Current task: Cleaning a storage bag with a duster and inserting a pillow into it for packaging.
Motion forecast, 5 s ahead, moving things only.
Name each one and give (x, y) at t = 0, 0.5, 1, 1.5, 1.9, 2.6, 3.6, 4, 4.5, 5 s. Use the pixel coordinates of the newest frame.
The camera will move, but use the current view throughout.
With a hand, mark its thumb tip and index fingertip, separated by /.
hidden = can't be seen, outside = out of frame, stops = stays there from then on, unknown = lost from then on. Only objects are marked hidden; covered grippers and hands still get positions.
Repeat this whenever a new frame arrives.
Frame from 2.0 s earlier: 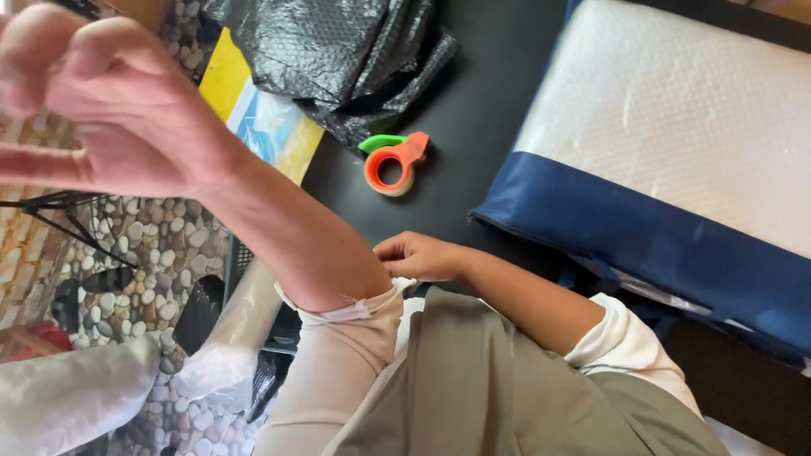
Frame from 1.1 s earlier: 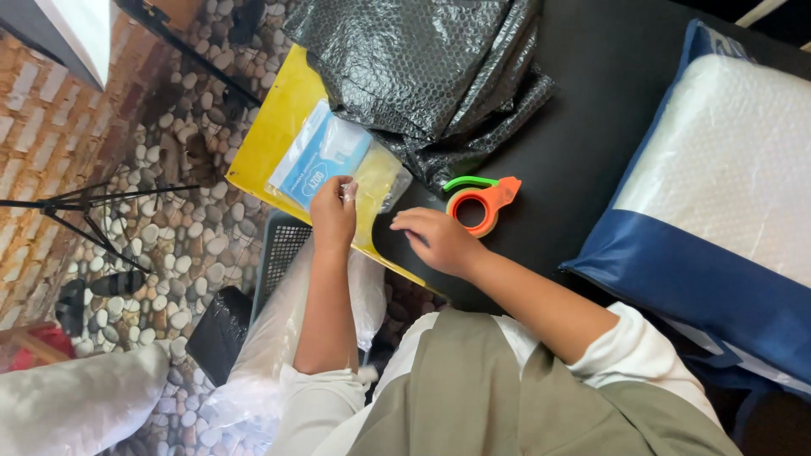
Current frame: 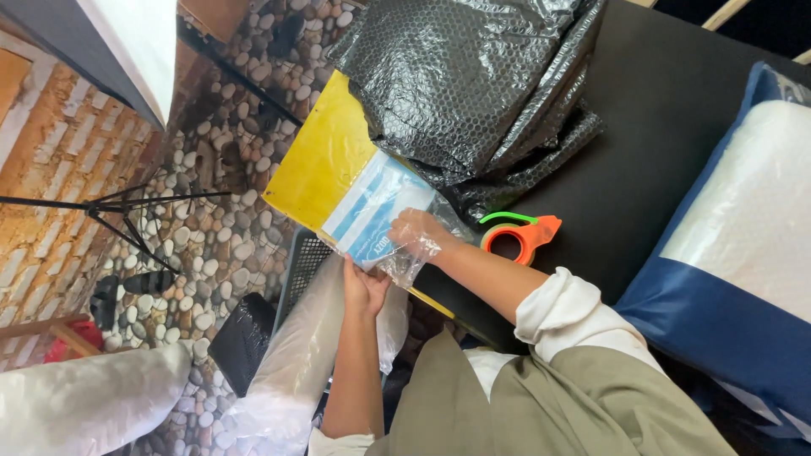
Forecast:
navy and clear storage bag with white pillow: (741, 253) (741, 253) (741, 253) outside outside outside outside outside outside outside
blue product leaflet: (383, 225) (473, 280) (775, 389) outside outside outside outside outside stops
clear plastic sleeve of blue leaflets: (390, 222) (382, 215) stops
left hand: (346, 251)/(367, 250) (332, 230)/(339, 231) (742, 442)/(771, 436) outside outside outside outside outside (632, 321)/(680, 291) (594, 311)/(592, 267)
right hand: (390, 231)/(402, 239) (475, 314)/(485, 315) (806, 451)/outside outside outside (774, 378)/(788, 375) outside outside outside outside

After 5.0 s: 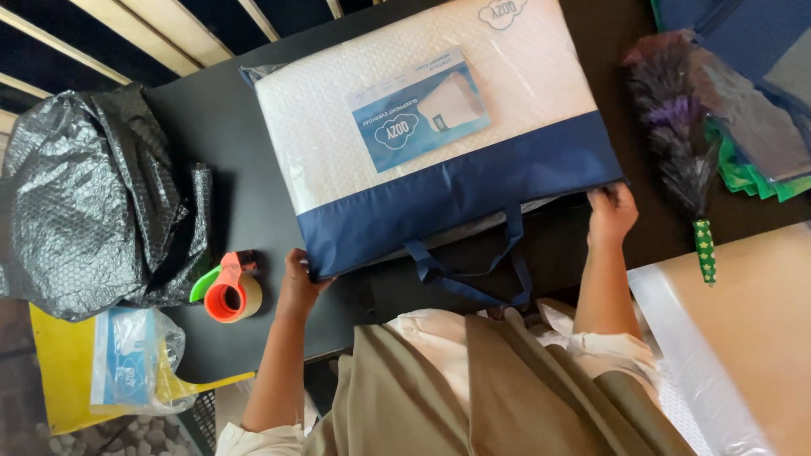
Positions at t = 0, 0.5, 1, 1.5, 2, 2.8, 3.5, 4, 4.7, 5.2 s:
navy and clear storage bag with white pillow: (437, 133) (438, 131) (438, 144) (434, 152) (432, 143) (431, 140) (431, 146) (427, 144) (423, 141) (419, 131)
left hand: (333, 279)/(302, 255) (327, 275)/(318, 274) (323, 277)/(321, 272) (315, 274)/(312, 274) (299, 267)/(297, 269) (292, 276)/(290, 278) (292, 279)/(291, 281) (294, 277)/(292, 278) (520, 219)/(517, 210) (607, 196)/(599, 195)
right hand: (594, 184)/(604, 179) (373, 303)/(367, 289) (315, 293)/(323, 284) (327, 286)/(327, 283) (423, 248)/(425, 246) (570, 203)/(572, 203) (634, 189)/(638, 187) (616, 195)/(620, 190) (607, 199)/(617, 203) (633, 195)/(630, 191)

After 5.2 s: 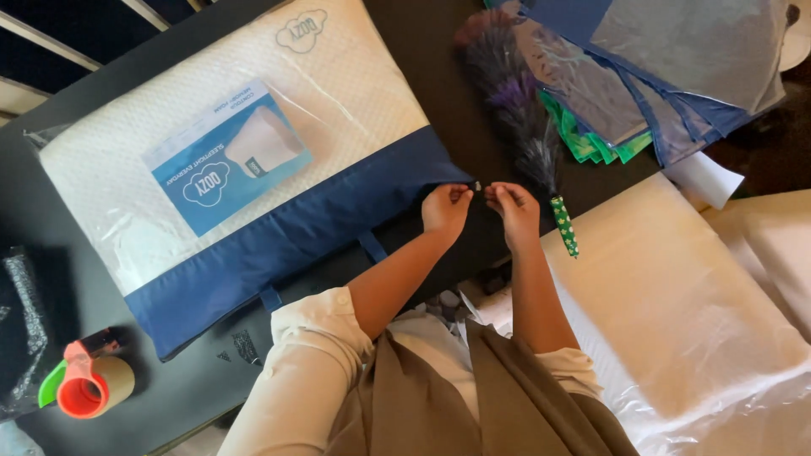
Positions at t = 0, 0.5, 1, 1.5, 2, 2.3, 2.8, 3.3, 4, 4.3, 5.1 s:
navy and clear storage bag with white pillow: (247, 171) (250, 166) (251, 164) (253, 162) (248, 168) (248, 168) (265, 188) (228, 268) (246, 252) (246, 256) (228, 274)
feather duster with green handle: (520, 117) (520, 117) (520, 117) (520, 117) (520, 117) (530, 119) (418, 91) (286, 128) (138, 341) (124, 206) (125, 247)
left hand: (471, 193)/(465, 193) (452, 206)/(448, 203) (454, 206)/(450, 204) (457, 203)/(454, 199) (393, 228)/(389, 213) (155, 301)/(101, 309) (188, 337)/(178, 342) (138, 410)/(92, 392) (195, 375)/(124, 369) (195, 376)/(113, 372) (156, 357)/(92, 359)
right hand: (490, 190)/(489, 186) (474, 180)/(476, 172) (464, 193)/(470, 186) (459, 206)/(469, 195) (524, 166)/(526, 157) (548, 208)/(569, 190) (466, 196)/(478, 202) (330, 300)/(330, 293) (250, 320)/(239, 303) (233, 245)/(226, 224) (274, 247)/(260, 234)

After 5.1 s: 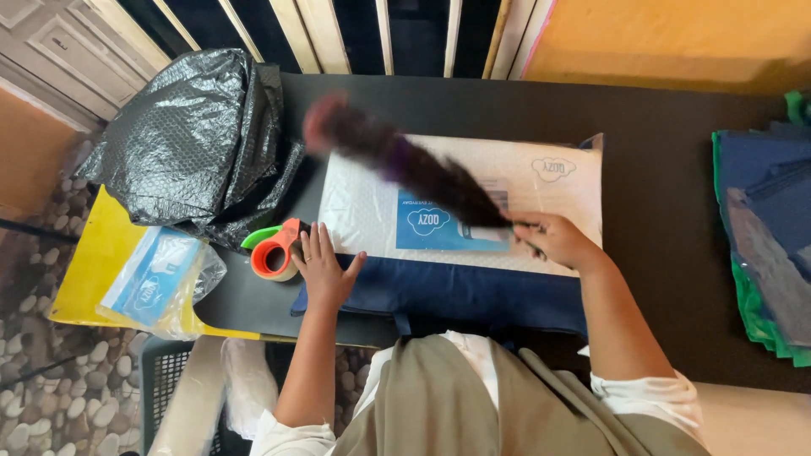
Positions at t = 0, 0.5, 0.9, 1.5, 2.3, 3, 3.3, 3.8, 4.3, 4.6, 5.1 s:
navy and clear storage bag with white pillow: (454, 231) (457, 228) (457, 228) (457, 228) (457, 228) (457, 228) (457, 228) (464, 222) (491, 219) (474, 168) (476, 193)
feather duster with green handle: (416, 171) (529, 150) (505, 177) (573, 158) (616, 209) (587, 265) (696, 229) (735, 256) stops
left hand: (364, 254)/(324, 227) (376, 249)/(343, 220) (376, 248)/(344, 219) (374, 248)/(342, 219) (373, 247)/(341, 219) (372, 248)/(340, 219) (361, 252)/(328, 221) (350, 283)/(312, 247) (249, 194)/(260, 178) (353, 213)/(325, 198) (343, 238)/(326, 229)
right hand: (519, 229)/(508, 216) (579, 243)/(573, 225) (581, 251)/(577, 239) (587, 237)/(585, 220) (629, 314)/(623, 298) (609, 320)/(599, 305) (661, 300)/(667, 295) (619, 290)/(599, 296) (742, 275)/(728, 246) (592, 231)/(612, 227) (609, 267)/(614, 272)

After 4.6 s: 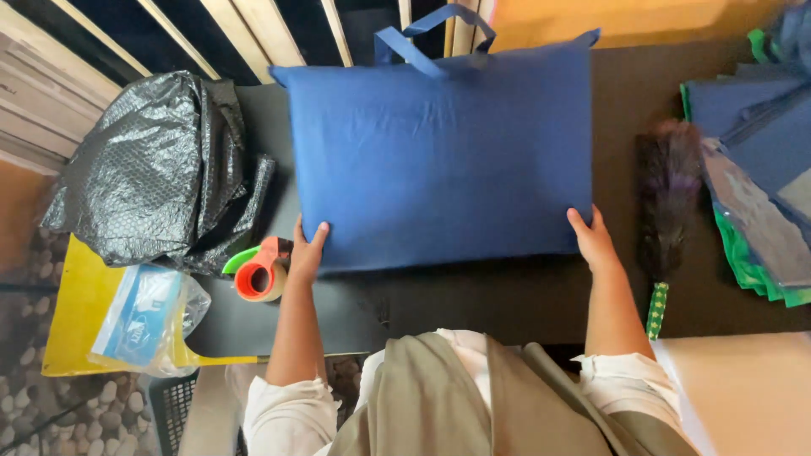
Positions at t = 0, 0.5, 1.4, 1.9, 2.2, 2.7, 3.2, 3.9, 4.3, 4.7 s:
navy and clear storage bag with white pillow: (444, 158) (449, 183) (448, 185) (445, 196) stops
feather duster with green handle: (668, 215) (668, 215) (341, 268) (305, 174) (330, 185) (303, 263) (384, 234) (431, 240) (446, 139) (495, 122)
left hand: (328, 223)/(299, 212) (322, 250)/(305, 243) (323, 256)/(304, 248) (325, 257)/(305, 247) (324, 256)/(305, 246) (324, 256)/(305, 246) (362, 232)/(329, 212) stops
right hand: (570, 205)/(590, 197) (593, 238)/(599, 242) (501, 254)/(490, 234) (468, 200)/(461, 188) (469, 198)/(464, 186) (444, 243)/(435, 222) (516, 245)/(506, 236) (539, 247)/(529, 234) (543, 222)/(539, 203) (553, 205)/(557, 190)

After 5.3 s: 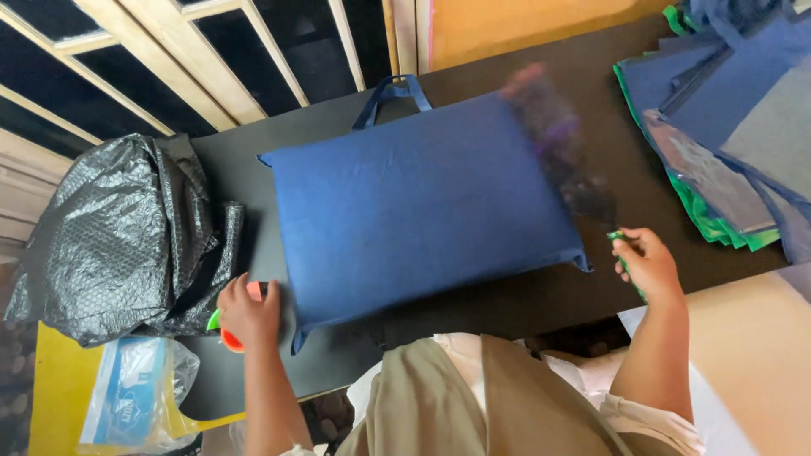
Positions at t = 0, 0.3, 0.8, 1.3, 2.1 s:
navy and clear storage bag with white pillow: (418, 209) (418, 209) (418, 209) (418, 209) (444, 205)
feather duster with green handle: (564, 149) (483, 195) (557, 158) (679, 142) (779, 175)
orange and green tape dispenser: (236, 319) (246, 319) (211, 332) stops
left hand: (277, 283)/(250, 277) (263, 331)/(220, 318) (222, 326)/(183, 337) (283, 310)/(256, 302) (326, 293)/(305, 297)
right hand: (617, 246)/(616, 237) (581, 283)/(574, 266) (601, 267)/(607, 249) (668, 234)/(682, 220) (580, 228)/(577, 221)

